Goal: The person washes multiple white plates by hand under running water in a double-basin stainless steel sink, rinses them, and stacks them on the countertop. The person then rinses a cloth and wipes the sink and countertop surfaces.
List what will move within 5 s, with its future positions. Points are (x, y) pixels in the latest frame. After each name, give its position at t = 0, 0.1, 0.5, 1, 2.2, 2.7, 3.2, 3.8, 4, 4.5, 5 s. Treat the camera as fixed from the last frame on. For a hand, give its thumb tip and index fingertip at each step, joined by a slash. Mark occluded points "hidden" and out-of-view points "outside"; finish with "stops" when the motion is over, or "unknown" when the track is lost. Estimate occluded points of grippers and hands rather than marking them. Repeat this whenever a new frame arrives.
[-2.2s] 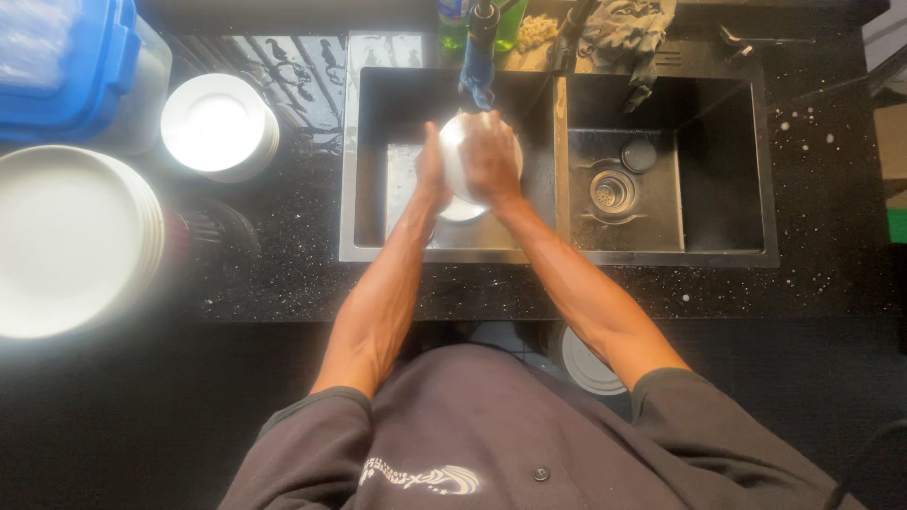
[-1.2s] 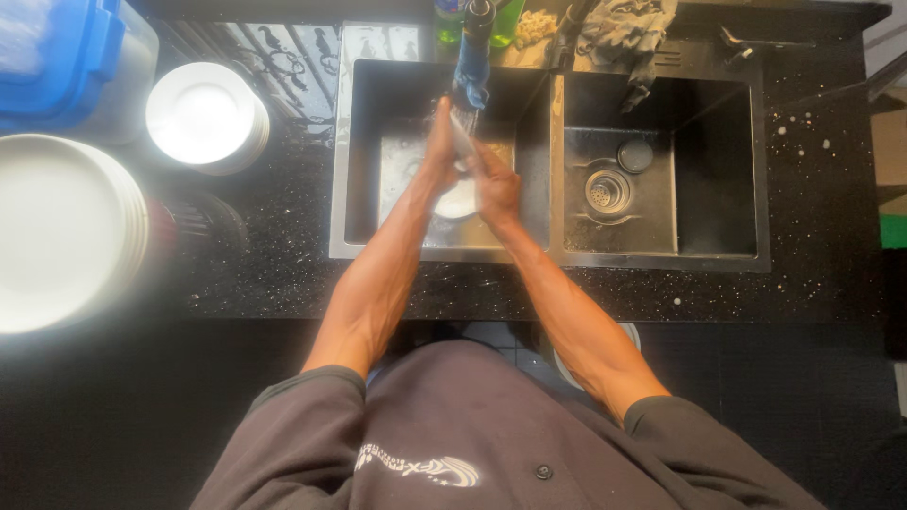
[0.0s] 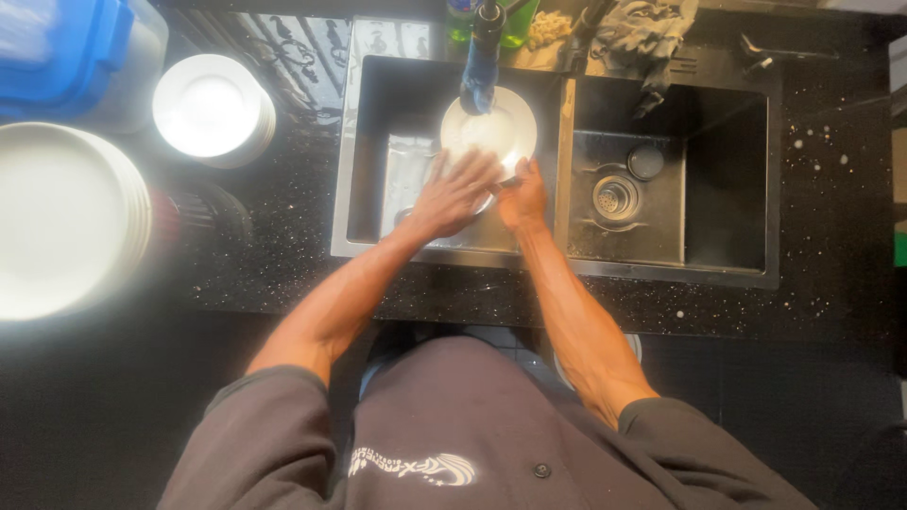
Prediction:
small white plate: (489, 133) (484, 134) (476, 151) (476, 144) (482, 148) (456, 150) (474, 131) (475, 145) (474, 147) (472, 139) (470, 138)
left hand: (485, 194)/(498, 162) (469, 172)/(457, 131) (443, 118)/(446, 124) (429, 119)/(444, 130) (452, 162)/(461, 150) (414, 117)/(420, 141) (518, 163)/(519, 128) (438, 118)/(453, 124) (433, 118)/(451, 123) (427, 118)/(440, 129) (459, 110)/(469, 116)
right hand: (517, 158)/(512, 147) (516, 161)/(515, 147) (496, 156)/(511, 145) (475, 193)/(476, 165) (512, 146)/(511, 143) (489, 167)/(489, 156) (515, 149)/(511, 138) (491, 135)/(515, 123) (455, 151)/(462, 114) (502, 144)/(507, 131) (476, 170)/(471, 147)

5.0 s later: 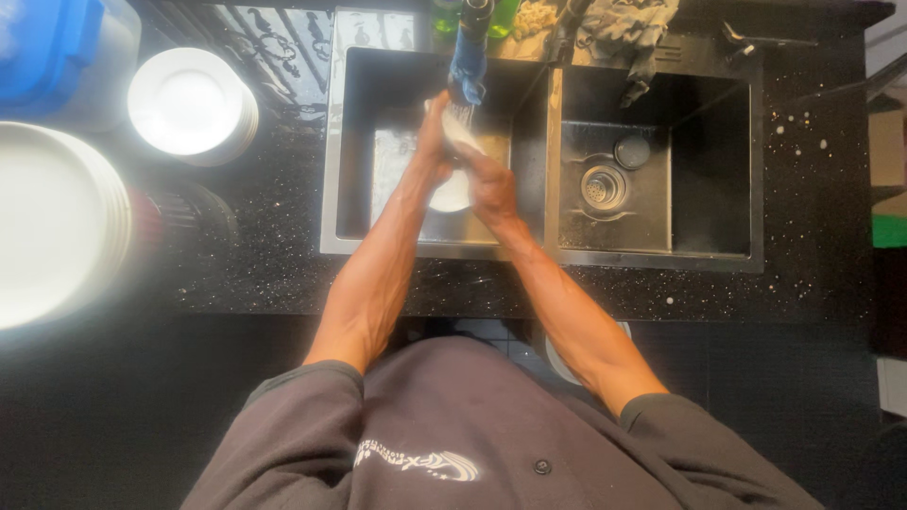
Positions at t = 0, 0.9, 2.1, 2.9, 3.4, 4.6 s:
small white plate: (456, 133) (461, 133) (401, 155) (429, 187) (374, 173) (169, 108)
left hand: (444, 105)/(454, 111) (496, 173)/(500, 127) (367, 167)/(373, 155) (365, 214)/(365, 186) (286, 192)/(318, 219) (92, 149)/(33, 144)
right hand: (464, 166)/(458, 142) (498, 150)/(493, 137) (411, 181)/(407, 164) (406, 228)/(405, 225) (338, 201)/(348, 199) (148, 105)/(152, 67)

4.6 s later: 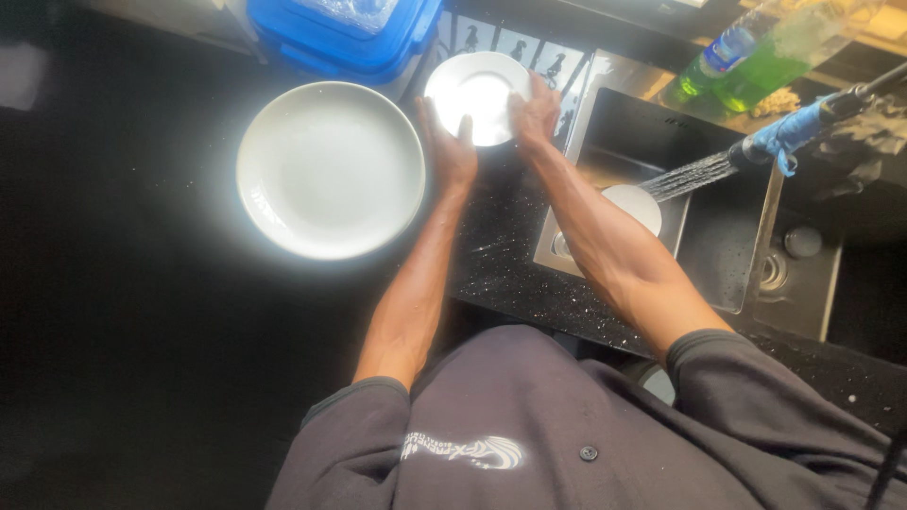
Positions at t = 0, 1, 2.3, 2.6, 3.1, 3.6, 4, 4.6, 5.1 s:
small white plate: (478, 98) (443, 94) stops
small white plate: (631, 213) (604, 226) (661, 190) (667, 204) (663, 204) (664, 217) (651, 203) (666, 201) (661, 206)
left hand: (465, 118)/(424, 99) (479, 171)/(446, 161) (686, 169)/(666, 146) (666, 169)/(669, 177) (663, 169)/(665, 179) (706, 198)/(677, 184) (719, 239)/(737, 207) (722, 252)/(746, 222) (673, 222)/(680, 217)
right hand: (514, 97)/(530, 70) (643, 242)/(643, 242) (729, 217)/(728, 210) (683, 203)/(716, 167) (676, 219)/(676, 190) (742, 221)/(735, 211) (744, 210)/(724, 194) (754, 216)/(730, 198) (742, 189)/(714, 187)

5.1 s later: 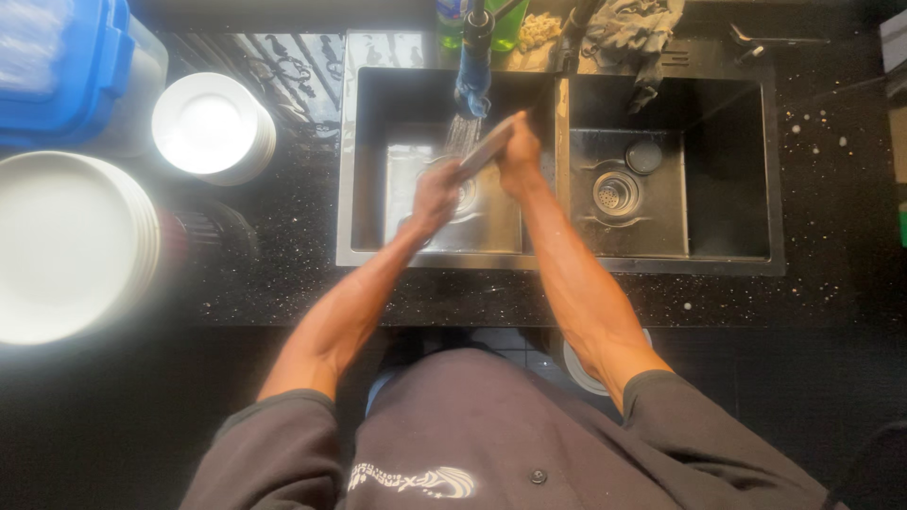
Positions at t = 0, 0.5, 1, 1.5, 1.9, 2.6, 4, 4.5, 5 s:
small white plate: (486, 147) (449, 134) (465, 156) (479, 133) (469, 144) (458, 141) (460, 156) (475, 143) (475, 153)
left hand: (461, 171)/(468, 162) (410, 149)/(416, 142) (452, 106)/(447, 108) (478, 139)/(449, 111) (436, 121)/(448, 119) (423, 129)/(429, 121) (489, 141)/(484, 120) (446, 147)/(414, 113) (431, 122)/(446, 132)
right hand: (521, 110)/(499, 116) (483, 151)/(488, 121) (485, 154)/(481, 144) (506, 150)/(498, 139) (504, 127)/(504, 126) (500, 155)/(508, 134) (506, 148)/(500, 136) (521, 140)/(512, 129) (439, 175)/(434, 139)

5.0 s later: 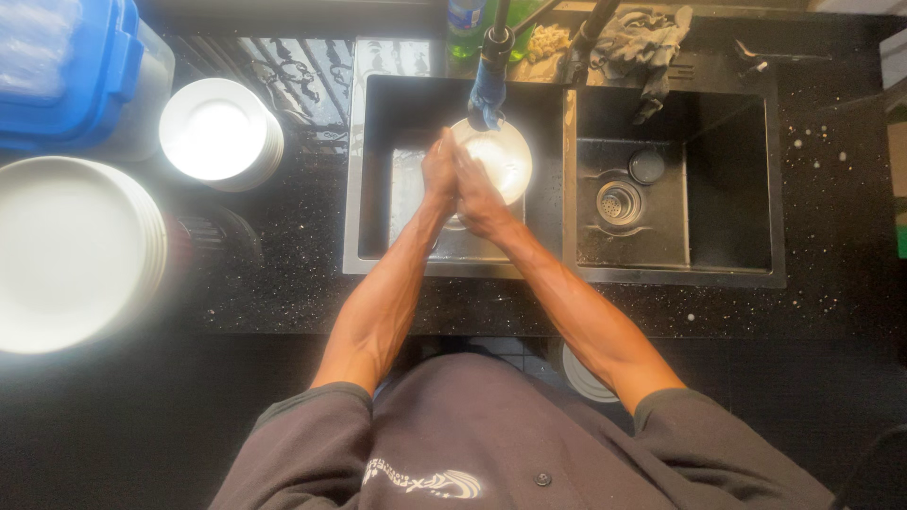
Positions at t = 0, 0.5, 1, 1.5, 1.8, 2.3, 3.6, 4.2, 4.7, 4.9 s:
small white plate: (489, 163) (491, 168) (477, 153) (490, 157) (493, 154) (480, 146) (472, 167) (400, 156) (385, 170) (383, 169)
left hand: (445, 131)/(459, 141) (480, 136)/(465, 139) (522, 184)/(529, 144) (467, 131)/(471, 127) (454, 121)/(465, 142) (464, 138)/(451, 129) (451, 178)/(445, 166) (393, 179)/(381, 144) (355, 192)/(340, 150) (349, 186)/(342, 149)
right hand: (454, 185)/(448, 148) (533, 164)/(526, 148) (527, 156)/(519, 143) (516, 151)/(521, 146) (476, 151)/(496, 116) (507, 169)/(526, 136) (499, 170)/(499, 158) (449, 200)/(449, 184) (436, 207)/(436, 197) (423, 207)/(428, 195)

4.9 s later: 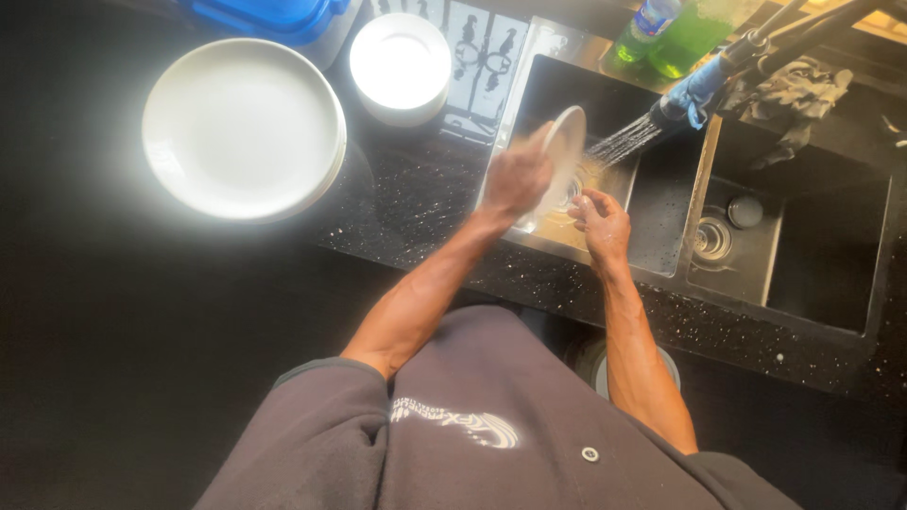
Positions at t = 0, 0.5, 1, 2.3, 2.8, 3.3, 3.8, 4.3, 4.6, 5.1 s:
small white plate: (561, 153) (535, 160) (565, 157) (392, 67) (447, 75) stops
grey cloth: (789, 96) (789, 96) (789, 96) (789, 96) (789, 96) (789, 96) (767, 198) (634, 188) (628, 172) (630, 166)
left hand: (543, 155)/(549, 122) (518, 151)/(522, 119) (549, 188)/(548, 148) (372, 100)/(345, 86) (516, 190)/(518, 192) (614, 211)/(611, 212) (617, 213)/(613, 207) (611, 165)/(630, 175) (617, 158)/(629, 162) (607, 146)/(621, 153)
right hand: (582, 198)/(583, 190) (569, 174)/(570, 166) (555, 171)/(549, 162) (424, 44)/(428, 19) (666, 243)/(670, 231) (813, 142)/(870, 139) (773, 216)/(783, 204) (647, 194)/(668, 177) (632, 174)/(652, 157) (646, 160)/(651, 150)

